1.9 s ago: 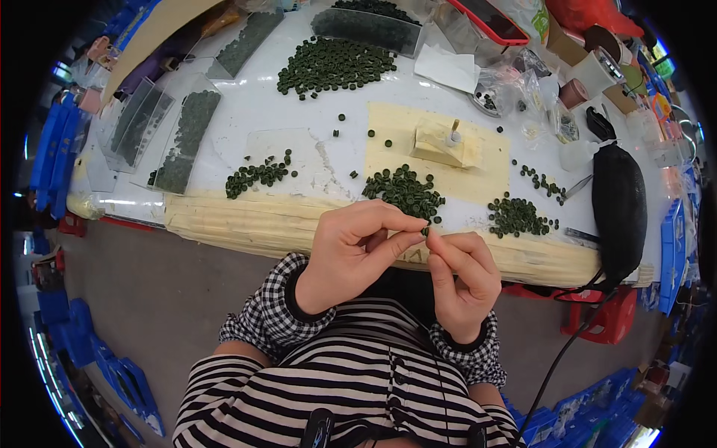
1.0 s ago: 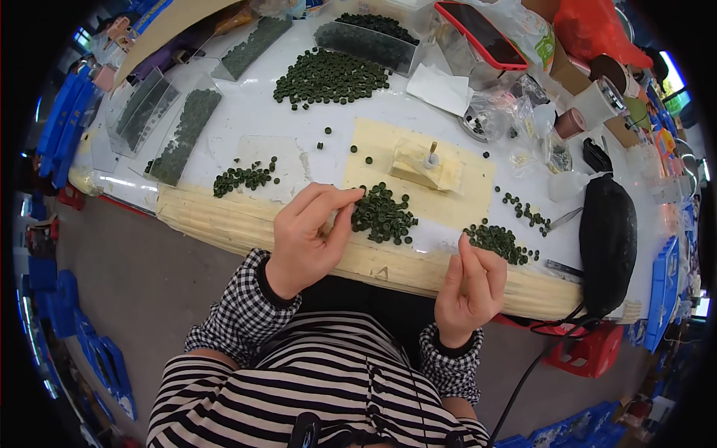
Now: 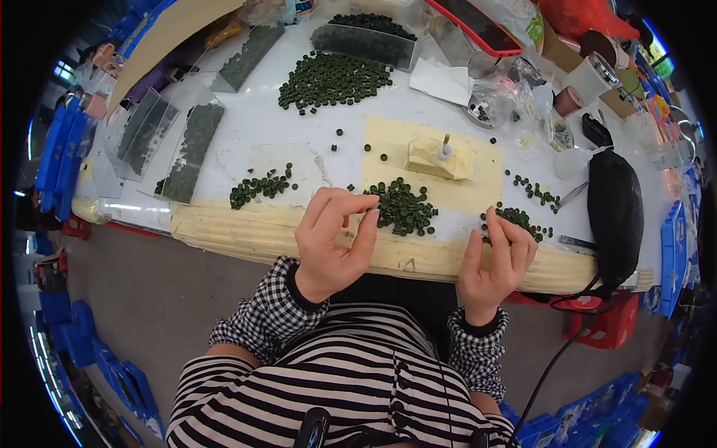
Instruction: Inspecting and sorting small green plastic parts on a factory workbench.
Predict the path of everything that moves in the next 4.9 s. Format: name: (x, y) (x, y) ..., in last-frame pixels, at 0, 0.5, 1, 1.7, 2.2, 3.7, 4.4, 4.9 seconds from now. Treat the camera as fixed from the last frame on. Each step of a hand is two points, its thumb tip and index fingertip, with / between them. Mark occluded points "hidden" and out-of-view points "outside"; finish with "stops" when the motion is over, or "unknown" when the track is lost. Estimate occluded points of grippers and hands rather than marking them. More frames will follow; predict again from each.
handful of green plastic parts: (268, 186) (268, 186) hidden hidden (222, 163) (393, 249) (369, 228) (352, 213)
left hand: (370, 214)/(371, 201) (295, 193)/(271, 162) (299, 181)/(285, 173) (275, 145)/(258, 167) (219, 130)/(218, 140) (401, 211)/(438, 213) (385, 204)/(408, 206) (382, 214)/(397, 197)
right hand: (477, 234)/(493, 210) (477, 239)/(489, 217) (474, 240)/(487, 216) (481, 241)/(486, 219) (480, 237)/(485, 215) (425, 235)/(428, 226) (505, 207)/(510, 206) (500, 211)/(502, 208)

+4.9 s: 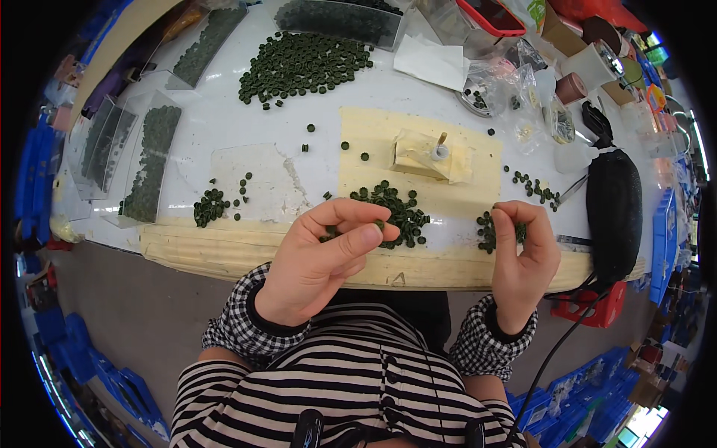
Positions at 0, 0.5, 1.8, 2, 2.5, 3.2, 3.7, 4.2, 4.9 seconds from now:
handful of green plastic parts: (330, 233) (354, 242) (353, 246) (352, 246) (346, 242) (346, 245) hidden hidden hidden
small green plastic part: (379, 225) (413, 238) (419, 234) (420, 235) (410, 234) (420, 227) (414, 234) (412, 236) (410, 240)
left hand: (366, 230)/(383, 207) (400, 253)/(406, 229) (408, 248)/(411, 228) (409, 247)/(410, 229) (403, 246)/(407, 227) (403, 244)/(412, 220) (398, 245)/(408, 224) (400, 246)/(407, 223) (398, 250)/(405, 231)
right hand: (499, 215)/(502, 212) (417, 241)/(425, 230) (421, 246)/(426, 227) (421, 247)/(425, 229) (414, 257)/(417, 235) (420, 250)/(427, 226) (416, 255)/(417, 235) (417, 256)/(419, 233) (416, 260)/(414, 238)

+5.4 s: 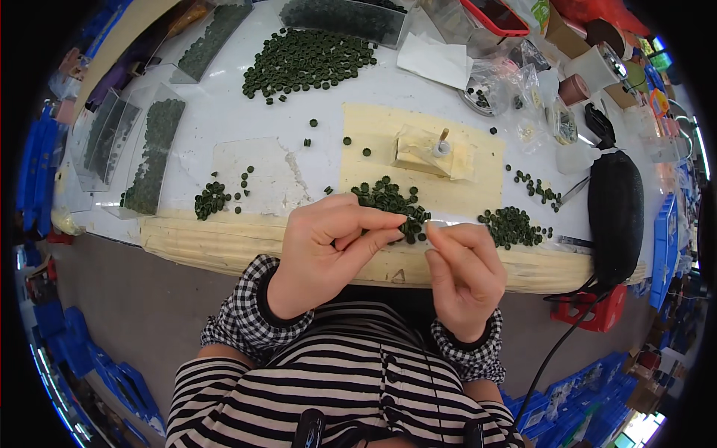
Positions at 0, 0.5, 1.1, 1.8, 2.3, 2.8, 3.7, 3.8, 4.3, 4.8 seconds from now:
handful of green plastic parts: hidden (316, 218) (336, 210) (342, 229) (388, 267) (364, 242) (351, 236) (351, 237) (355, 239) (350, 236)
small green plastic part: hidden hidden hidden hidden hidden hidden (436, 232) (431, 234) (413, 235) (413, 234)
left hand: (387, 235)/(397, 216) (317, 178)/(336, 163) (331, 191)/(354, 166) (340, 195)/(379, 176) (389, 230)/(427, 216) (393, 236)/(414, 219) (389, 233)/(402, 214) (390, 234)/(402, 215) (391, 233)/(409, 229) (391, 231)/(403, 216)
right hand: (429, 249)/(431, 226) (486, 224)/(493, 219) (483, 227)/(489, 225) (480, 233)/(489, 225) (415, 249)/(418, 232) (424, 244)/(429, 237) (436, 240)/(434, 227) (430, 241)/(431, 231) (417, 240)/(426, 231) (434, 243)/(446, 234)

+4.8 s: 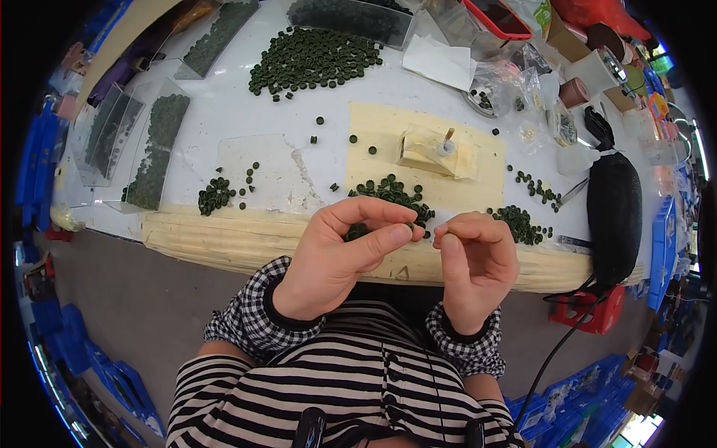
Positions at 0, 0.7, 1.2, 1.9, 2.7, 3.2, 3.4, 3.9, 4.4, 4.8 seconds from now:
handful of green plastic parts: (356, 232) (361, 237) (355, 230) hidden hidden hidden hidden hidden (314, 225) (342, 252)
left hand: (397, 228)/(409, 213) (405, 240)/(411, 223) (405, 230)/(408, 216) (402, 237)/(414, 219) (399, 241)/(409, 220) (400, 242)/(412, 223) (399, 240)/(412, 221) (386, 225)/(396, 206) (329, 176)/(355, 158) (351, 206)/(393, 219)
right hand: (439, 240)/(451, 231) (424, 238)/(429, 225) (420, 247)/(424, 226) (420, 255)/(424, 228) (421, 256)/(421, 232) (418, 259)/(419, 235) (419, 257)/(418, 234) (442, 241)/(446, 219) (494, 211)/(499, 212) (466, 226)/(472, 220)

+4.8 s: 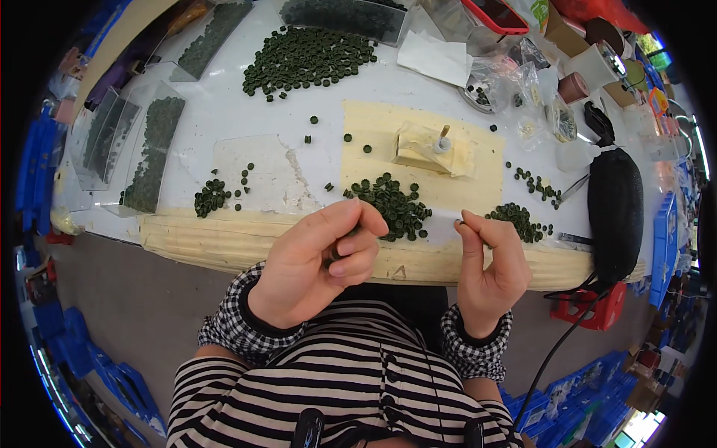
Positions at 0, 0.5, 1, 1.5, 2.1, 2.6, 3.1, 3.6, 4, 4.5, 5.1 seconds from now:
handful of green plastic parts: (336, 253) hidden hidden hidden hidden hidden hidden hidden hidden hidden (311, 229)
small green plastic part: hidden (424, 247) hidden hidden (417, 238) (419, 237) (419, 231) (415, 235) (414, 237) (414, 231) hidden
left hand: (345, 206)/(387, 219) (374, 225)/(398, 234) (385, 221)/(401, 217) (395, 233)/(416, 233) (396, 236)/(411, 231) (399, 233)/(413, 232) (406, 239)/(411, 223) (399, 245)/(408, 221) (398, 247)/(406, 228) (396, 240)/(407, 220) (328, 177)/(354, 161)
right hand: (463, 224)/(469, 218) (421, 252)/(432, 242) (413, 260)/(424, 257) (414, 264)/(426, 258) (414, 248)/(427, 236) (408, 251)/(422, 237) (410, 257)/(419, 234) (411, 256)/(418, 235) (411, 260)/(417, 238) (418, 254)/(421, 232) (484, 231)/(489, 228)

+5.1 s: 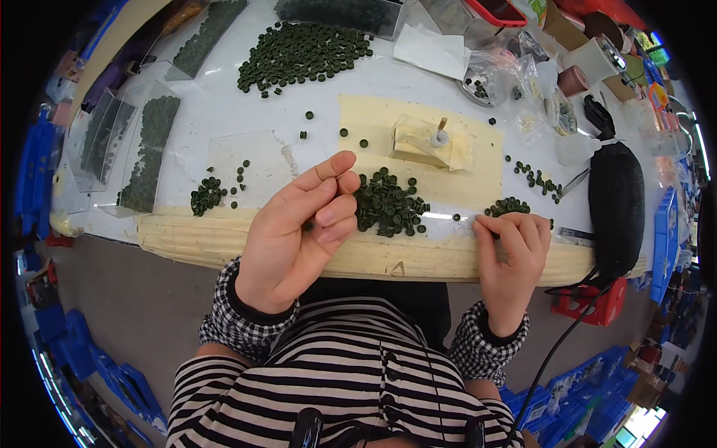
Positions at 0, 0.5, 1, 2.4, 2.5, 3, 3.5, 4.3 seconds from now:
handful of green plastic parts: (307, 225) (359, 266) hidden (355, 242) (352, 241) (344, 243) (340, 238) hidden
small green plastic part: hidden (446, 232) (443, 229) (411, 240) (411, 239) (410, 237) stops
left hand: (323, 172)/(350, 156) (392, 223)/(426, 209) (376, 212)/(421, 220) (399, 247)/(408, 227) (399, 251)/(402, 225) (396, 255)/(398, 236) (392, 247)/(399, 228) (393, 239)/(403, 220)
right hand: (484, 226)/(489, 222) (447, 238)/(450, 226) (447, 239)/(445, 226) (415, 246)/(425, 236) (414, 246)/(424, 236) (413, 248)/(420, 236) (413, 245)/(419, 229) (412, 259)/(414, 234)

